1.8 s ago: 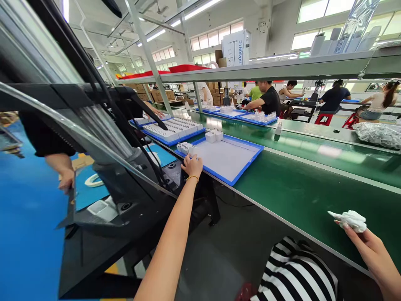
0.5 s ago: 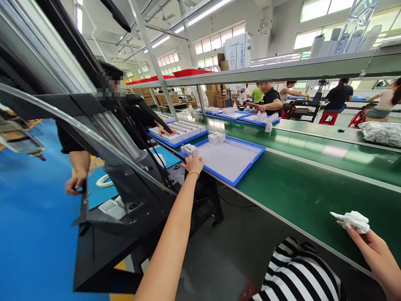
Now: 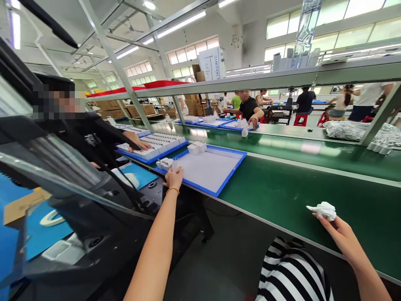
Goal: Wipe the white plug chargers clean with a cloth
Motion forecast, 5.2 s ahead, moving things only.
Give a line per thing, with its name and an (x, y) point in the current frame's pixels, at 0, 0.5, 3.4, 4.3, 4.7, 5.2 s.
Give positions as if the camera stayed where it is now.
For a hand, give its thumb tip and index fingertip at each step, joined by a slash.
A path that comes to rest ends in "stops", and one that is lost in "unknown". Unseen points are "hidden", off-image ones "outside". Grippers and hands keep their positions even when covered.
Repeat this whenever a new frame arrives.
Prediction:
white cleaning cloth: (325, 210) (325, 211) outside outside (342, 187) (373, 224)
white plug charger: hidden hidden outside outside (339, 212) (336, 226)
white plug charger: hidden hidden outside outside (342, 202) (332, 206)
left hand: (181, 169)/(181, 167) (181, 172)/(181, 168) (311, 208)/(308, 205) (309, 207)/(310, 207) (311, 212)/(314, 206) (322, 220)/(321, 221)
right hand: (317, 215)/(313, 209) (318, 217)/(315, 211) outside outside (341, 185)/(335, 192) (359, 217)/(363, 237)

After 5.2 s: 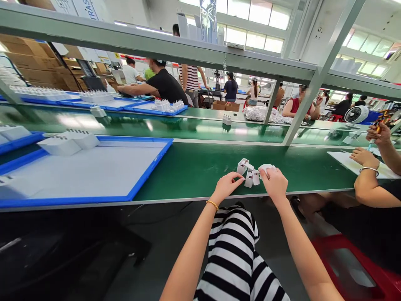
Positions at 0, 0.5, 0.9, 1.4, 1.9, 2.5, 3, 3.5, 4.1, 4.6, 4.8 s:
white cleaning cloth: (266, 169) (259, 168) (252, 172) (244, 168) (244, 171) (245, 172) (245, 173) (257, 163) (249, 158) (250, 168) (246, 167)
white plug charger: (251, 178) (251, 178) (242, 178) (240, 180) (241, 182) (243, 184) (243, 185) (245, 183) (227, 168) stops
white plug charger: (242, 166) (242, 166) (242, 166) (242, 166) (242, 166) (242, 166) (242, 166) (242, 166) (242, 167) (242, 176) (241, 178)
left hand: (243, 178)/(243, 180) (244, 180)/(245, 180) (248, 187)/(243, 168) (249, 187)/(243, 167) (248, 186)/(245, 174) (249, 186)/(248, 177) (249, 187)/(249, 180) (248, 188)/(248, 175) (236, 177)/(238, 176) (246, 183)/(238, 168) (247, 186)/(241, 167)
right hand: (260, 168)/(264, 179) (254, 170)/(256, 175) (250, 175)/(250, 179) (249, 176)/(247, 177) (250, 178)/(247, 179) (251, 179)/(248, 181) (251, 179)/(249, 183) (255, 166)/(255, 172) (244, 160)/(250, 167) (246, 173)/(254, 178) (246, 175)/(249, 178)

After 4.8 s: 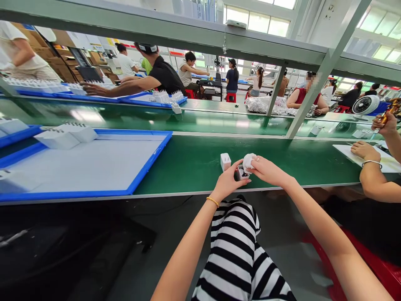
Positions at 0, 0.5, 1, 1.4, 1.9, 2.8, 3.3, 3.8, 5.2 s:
white cleaning cloth: (249, 161) (244, 163) (244, 164) (245, 165) (244, 165) (241, 166) (243, 166) (243, 167) (241, 155)
white plug charger: (243, 172) (245, 173) (244, 174) (244, 175) (243, 174) (242, 176) (244, 176) (244, 178) (229, 161)
left hand: (250, 180)/(243, 161) (250, 180)/(247, 168) (250, 180)/(249, 167) (249, 180)/(248, 167) (249, 180)/(248, 168) (246, 179)/(243, 163) (249, 180)/(248, 170) (249, 180)/(248, 172) (233, 166)/(225, 155)
right hand: (249, 169)/(251, 172) (251, 170)/(247, 173) (251, 172)/(248, 175) (252, 171)/(249, 175) (249, 173)/(247, 174) (245, 175)/(243, 175) (249, 172)/(246, 175) (249, 174)/(247, 178) (244, 148)/(237, 155)

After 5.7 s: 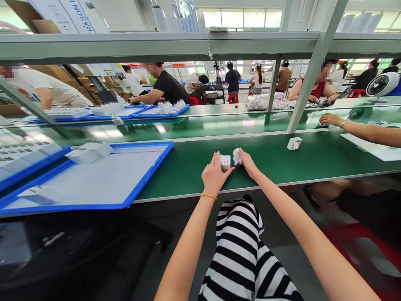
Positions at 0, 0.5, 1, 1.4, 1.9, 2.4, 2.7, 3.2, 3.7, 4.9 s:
white plug charger: (221, 161) (221, 160) (222, 160) (220, 162) (217, 163) (164, 164) (100, 178) (62, 191) (42, 194) (43, 194)
white plug charger: (226, 162) (226, 162) (227, 161) (225, 164) (222, 165) (172, 166) (113, 178) (74, 190) (54, 194) (54, 193)
left hand: (233, 167)/(219, 152) (232, 167)/(223, 155) (231, 167)/(223, 157) (227, 171)/(222, 160) (228, 170)/(220, 162) (177, 171)/(165, 161) (123, 178)/(102, 170) (95, 187)/(45, 180) (81, 187)/(24, 185) (161, 178)/(162, 173)

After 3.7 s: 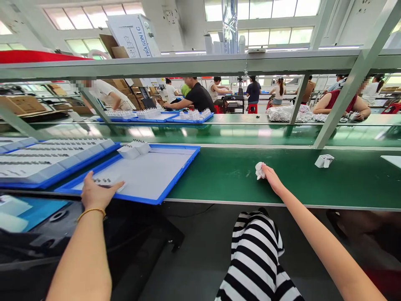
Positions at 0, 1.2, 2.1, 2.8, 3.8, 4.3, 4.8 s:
white cleaning cloth: (260, 171) (259, 171) hidden (338, 163) (280, 164) (252, 175) (243, 170)
white plug charger: (324, 161) (324, 161) (324, 161) (325, 163) (269, 167) (243, 180) (242, 182)
left hand: (125, 180)/(89, 173) (188, 180)/(188, 176) (212, 177)/(213, 171) (241, 181)/(243, 176) (253, 187)/(246, 172) (251, 187)/(245, 167) (250, 188)/(244, 174)

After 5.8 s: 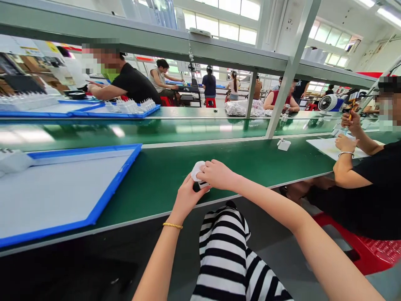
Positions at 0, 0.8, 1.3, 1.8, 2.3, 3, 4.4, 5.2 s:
white cleaning cloth: (198, 171) (204, 173) (205, 173) (235, 172) (235, 172) (233, 171) hidden (285, 136)
white plug charger: (201, 184) (204, 185) (204, 184) (203, 183) (195, 180) outside hidden hidden
left hand: (209, 184)/(204, 173) (213, 187)/(208, 174) (212, 187)/(208, 175) (209, 186)/(207, 171) (199, 183)/(189, 165) (10, 203)/outside (235, 174)/(235, 170) (237, 175)/(238, 173)
right hand: (206, 179)/(203, 177) (211, 179)/(208, 180) (209, 180)/(210, 183) (235, 168)/(229, 171) (235, 170)/(229, 173) (233, 170)/(230, 171) unknown

